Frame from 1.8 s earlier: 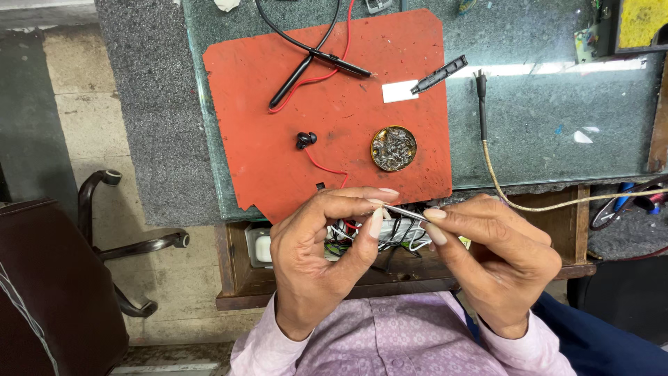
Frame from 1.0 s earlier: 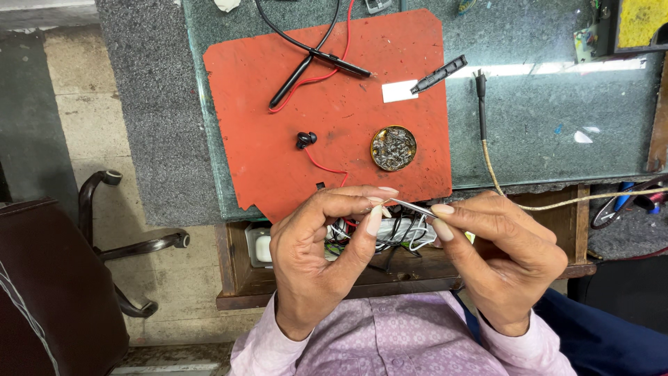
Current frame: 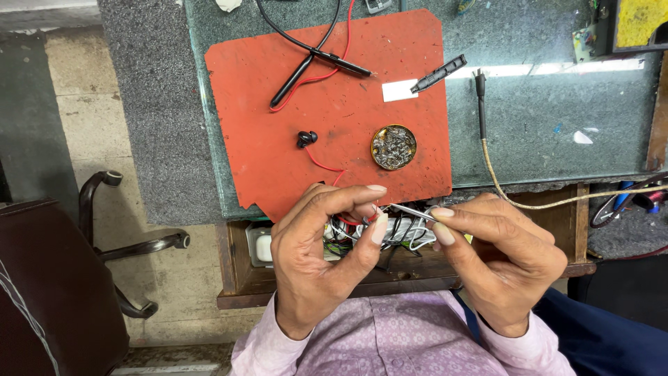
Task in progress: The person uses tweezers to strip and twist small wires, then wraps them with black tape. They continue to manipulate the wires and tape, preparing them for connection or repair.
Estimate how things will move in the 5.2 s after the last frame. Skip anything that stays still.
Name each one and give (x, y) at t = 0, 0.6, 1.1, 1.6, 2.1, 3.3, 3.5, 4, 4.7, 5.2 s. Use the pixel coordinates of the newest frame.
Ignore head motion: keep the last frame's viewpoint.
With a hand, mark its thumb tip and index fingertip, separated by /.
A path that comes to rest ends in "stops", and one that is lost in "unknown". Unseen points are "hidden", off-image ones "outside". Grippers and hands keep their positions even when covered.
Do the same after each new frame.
left hand: (379, 224)/(373, 191) (375, 221)/(368, 207) (367, 218)/(369, 202) (359, 211)/(366, 200) (359, 211)/(368, 198) (369, 215)/(373, 205) (371, 217)/(373, 209) (375, 226)/(373, 181) (375, 225)/(374, 209) (375, 224)/(379, 202)
right hand: (440, 224)/(446, 207) (440, 224)/(449, 206) (441, 224)/(450, 207) (433, 233)/(446, 218) (447, 225)/(460, 209) (430, 232)/(444, 218) (430, 229)/(444, 218) (429, 228)/(444, 216) (427, 236)/(445, 222) (431, 234)/(447, 220)

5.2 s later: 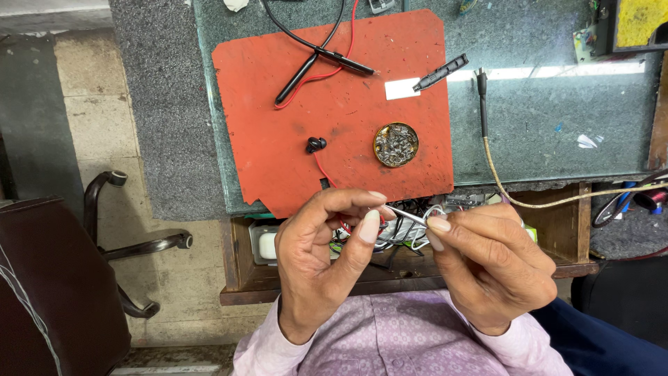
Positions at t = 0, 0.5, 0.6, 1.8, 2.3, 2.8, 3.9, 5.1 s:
metal tweezers: (414, 218) (407, 223) (405, 224) (447, 216) (503, 223) (483, 231) (483, 240) (478, 239)
right hand: (429, 231)/(444, 216) (423, 234)/(434, 223) (422, 235)/(431, 226) (451, 219)/(466, 205) (470, 259)/(485, 194) (467, 231)/(462, 217) (465, 243)/(458, 228) (458, 232)/(454, 227)

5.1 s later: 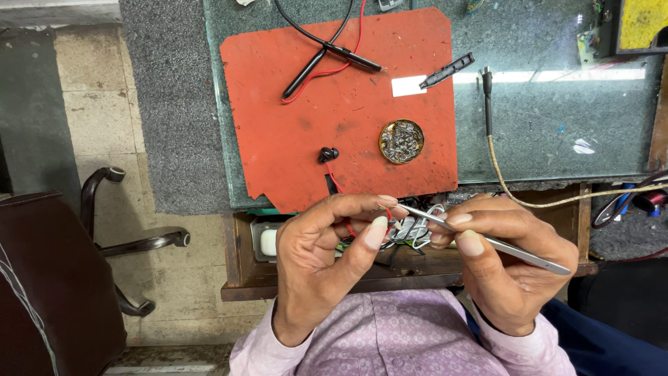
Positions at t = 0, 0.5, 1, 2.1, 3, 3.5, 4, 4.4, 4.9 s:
left hand: (379, 226)/(388, 203) (382, 223)/(385, 209) (386, 226)/(387, 213) (386, 229)/(385, 215) (379, 228)/(381, 213) (378, 228)/(381, 211) (381, 230)/(382, 215) stops

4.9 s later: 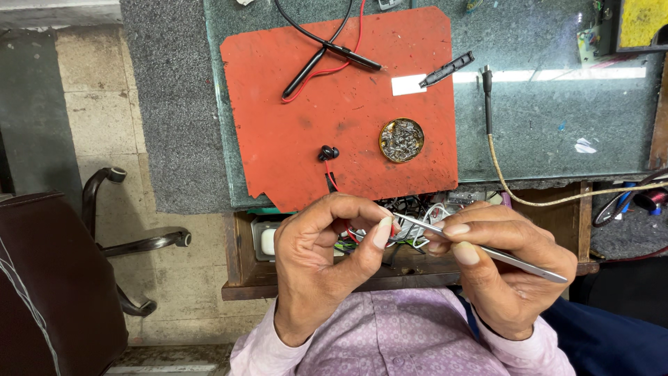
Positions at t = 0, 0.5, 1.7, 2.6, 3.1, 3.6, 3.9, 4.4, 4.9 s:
metal tweezers: (481, 248) (480, 248) (480, 252) (481, 254) (475, 260) (509, 228) (468, 201) (455, 201) (461, 200)
black earbud with red wire: (332, 181) (331, 181) (333, 183) (333, 182) (331, 186) (331, 188) (327, 189) stops
left hand: (385, 231)/(381, 216) (384, 232)/(382, 215) (384, 236)/(380, 224) (363, 226)/(357, 212) (382, 235)/(386, 224) (368, 231)/(375, 224) (377, 235)/(379, 229) (376, 241)/(375, 233) (370, 241)/(363, 239)
right hand: (457, 240)/(458, 236) (457, 241)/(458, 238) (453, 244)/(454, 242) (456, 246)/(456, 245) (453, 254)/(457, 249) (509, 261)/(491, 220) (405, 229)/(426, 224) (407, 216)/(438, 235) (399, 216)/(443, 236)

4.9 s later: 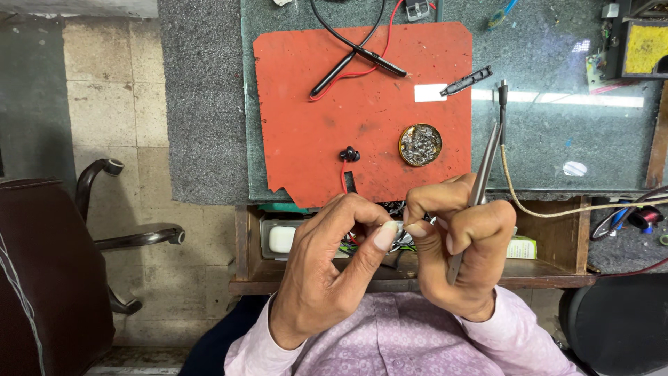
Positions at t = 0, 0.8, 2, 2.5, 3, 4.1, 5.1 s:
metal tweezers: (475, 201) (545, 171) hidden hidden hidden hidden hidden
black earbud with red wire: (343, 183) (311, 185) (210, 296) (221, 306) (235, 312) (239, 309) (243, 308)
small silver rectangular blade: (430, 93) (430, 93) (403, 103) hidden hidden (241, 289) (230, 301)
left hand: (388, 233)/(379, 232) (338, 220)/(330, 218) (230, 294)/(231, 292) (235, 296)/(240, 299) (243, 293)/(248, 298) (249, 295)/(248, 302) (253, 293)/(251, 300)
right hand: (413, 214)/(458, 233) (501, 180)/(517, 176) (396, 104)/(378, 88) unknown

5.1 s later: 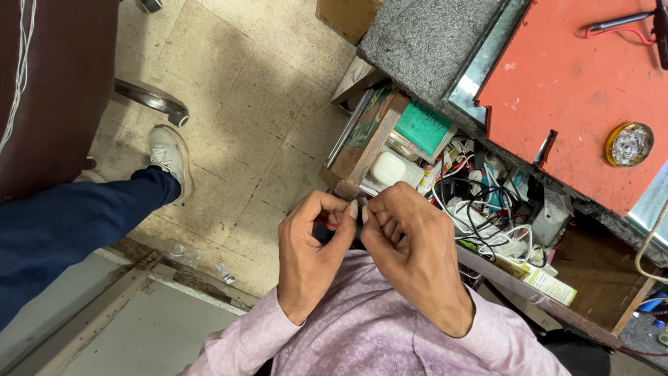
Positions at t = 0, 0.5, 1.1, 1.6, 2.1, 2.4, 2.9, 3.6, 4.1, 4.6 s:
black earbud with red wire: (331, 219) (332, 218) (330, 224) (328, 225) (326, 227) (325, 228) (324, 225) (462, 220) (584, 193) (631, 203)
small silver rectangular blade: (362, 202) (362, 202) (369, 202) (364, 202) (357, 203) (398, 184) (472, 150) (591, 94) (582, 93) (582, 93)
left hand: (355, 210)/(345, 215) (354, 209)/(346, 215) (354, 211)/(347, 217) (352, 212)/(344, 217) (349, 213)/(341, 217) (349, 212)/(340, 217) (346, 211)/(340, 215) (457, 231)/(456, 210) (598, 203)/(601, 150) (625, 198)/(635, 163)
right hand: (372, 222)/(377, 215) (369, 226)/(375, 218) (375, 220)/(386, 222) (370, 221)/(378, 219) (359, 225)/(371, 224) (360, 228)/(370, 225) (363, 224)/(371, 219) (624, 96)/(633, 94) (634, 222)/(639, 191) (635, 217)/(640, 201)

